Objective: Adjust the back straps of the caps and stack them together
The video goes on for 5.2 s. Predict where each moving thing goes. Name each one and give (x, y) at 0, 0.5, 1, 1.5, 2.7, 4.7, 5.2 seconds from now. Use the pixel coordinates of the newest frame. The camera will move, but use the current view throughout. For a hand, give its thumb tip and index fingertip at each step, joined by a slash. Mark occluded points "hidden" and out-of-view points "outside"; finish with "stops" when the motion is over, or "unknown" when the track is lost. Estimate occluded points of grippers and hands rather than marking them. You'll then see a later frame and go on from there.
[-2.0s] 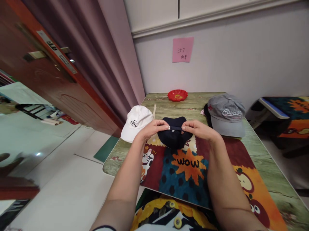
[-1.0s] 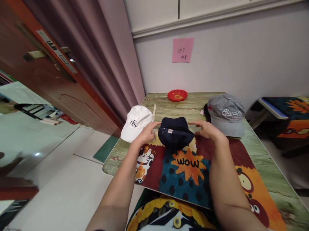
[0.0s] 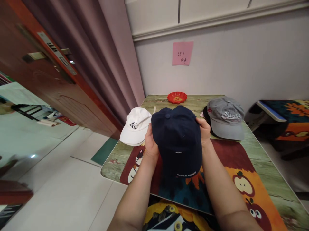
navy blue baseball cap: (177, 138) (175, 137) (165, 141) (231, 84) (225, 114) (226, 116) (226, 116)
left hand: (151, 122)/(162, 120) (147, 123)/(161, 117) (146, 128)/(156, 122) (173, 143)/(177, 144) (176, 147)/(178, 146) (125, 137)/(118, 139) unknown
right hand: (188, 120)/(178, 117) (197, 112)/(177, 113) (185, 155)/(183, 148) (245, 107)/(246, 99) (241, 127)/(253, 125) unknown

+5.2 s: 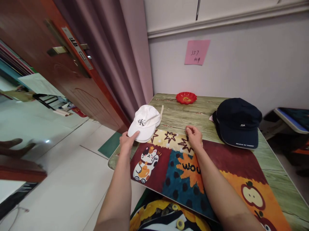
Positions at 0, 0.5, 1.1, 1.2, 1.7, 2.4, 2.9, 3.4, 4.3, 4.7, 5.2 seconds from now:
white cap with CK logo: hidden hidden (183, 121) (184, 126) (187, 138) (189, 137) (184, 138) (189, 138) (186, 142) (185, 142) (187, 137)

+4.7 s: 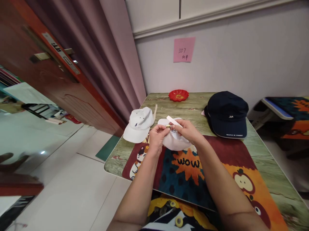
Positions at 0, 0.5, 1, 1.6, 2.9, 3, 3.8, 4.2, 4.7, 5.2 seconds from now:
left hand: (172, 129)/(166, 129) (166, 121)/(164, 122) (166, 121)/(163, 122) (171, 122)/(167, 124) (172, 124)/(170, 125) (173, 125)/(171, 127) (166, 132)/(172, 123) (160, 131)/(162, 130) (158, 128)/(158, 128) (144, 124)/(159, 120)
right hand: (172, 127)/(169, 127) (178, 120)/(177, 127) (175, 122)/(175, 125) (174, 126)/(175, 129) (173, 128)/(174, 127) (172, 128)/(173, 128) (173, 131)/(171, 130) (194, 131)/(185, 124) (190, 127)/(185, 123) (186, 116)/(181, 114)

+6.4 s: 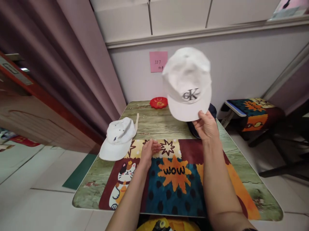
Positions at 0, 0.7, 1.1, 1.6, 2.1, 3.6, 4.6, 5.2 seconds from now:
white cap with CK logo: (188, 85) (203, 107) (203, 113) (201, 113) (202, 116) stops
white cap with small dark logo: (118, 138) (118, 138) (118, 138) (118, 138) (118, 138) (159, 139) (163, 136) (163, 141)
left hand: (152, 136)/(156, 141) (157, 143)/(157, 145) (157, 144)/(157, 145) (157, 144)/(157, 145) (150, 145)/(149, 145) (144, 138)/(146, 136) (138, 119)/(145, 119) (154, 143)/(153, 139)
right hand: (198, 112)/(198, 108) (215, 121)/(216, 119) (217, 122)/(222, 120) (198, 124)/(212, 117) unknown

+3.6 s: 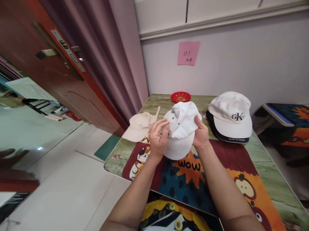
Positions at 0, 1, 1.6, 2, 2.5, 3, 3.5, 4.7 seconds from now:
white cap with small dark logo: (180, 130) (184, 128) (181, 133) (181, 137) stops
left hand: (167, 126)/(169, 124) (164, 107)/(169, 108) (173, 133)/(172, 129) (175, 132)/(175, 129) (176, 133)/(172, 130) (177, 136)/(176, 133) (177, 134)/(174, 136) (173, 129)/(170, 129)
right hand: (195, 115)/(180, 112) (200, 118)/(199, 111) (199, 132)/(193, 127) (179, 131)/(178, 130) (185, 124)/(185, 129) (179, 131)/(180, 130) (178, 131)/(178, 127) (181, 129)/(179, 131)

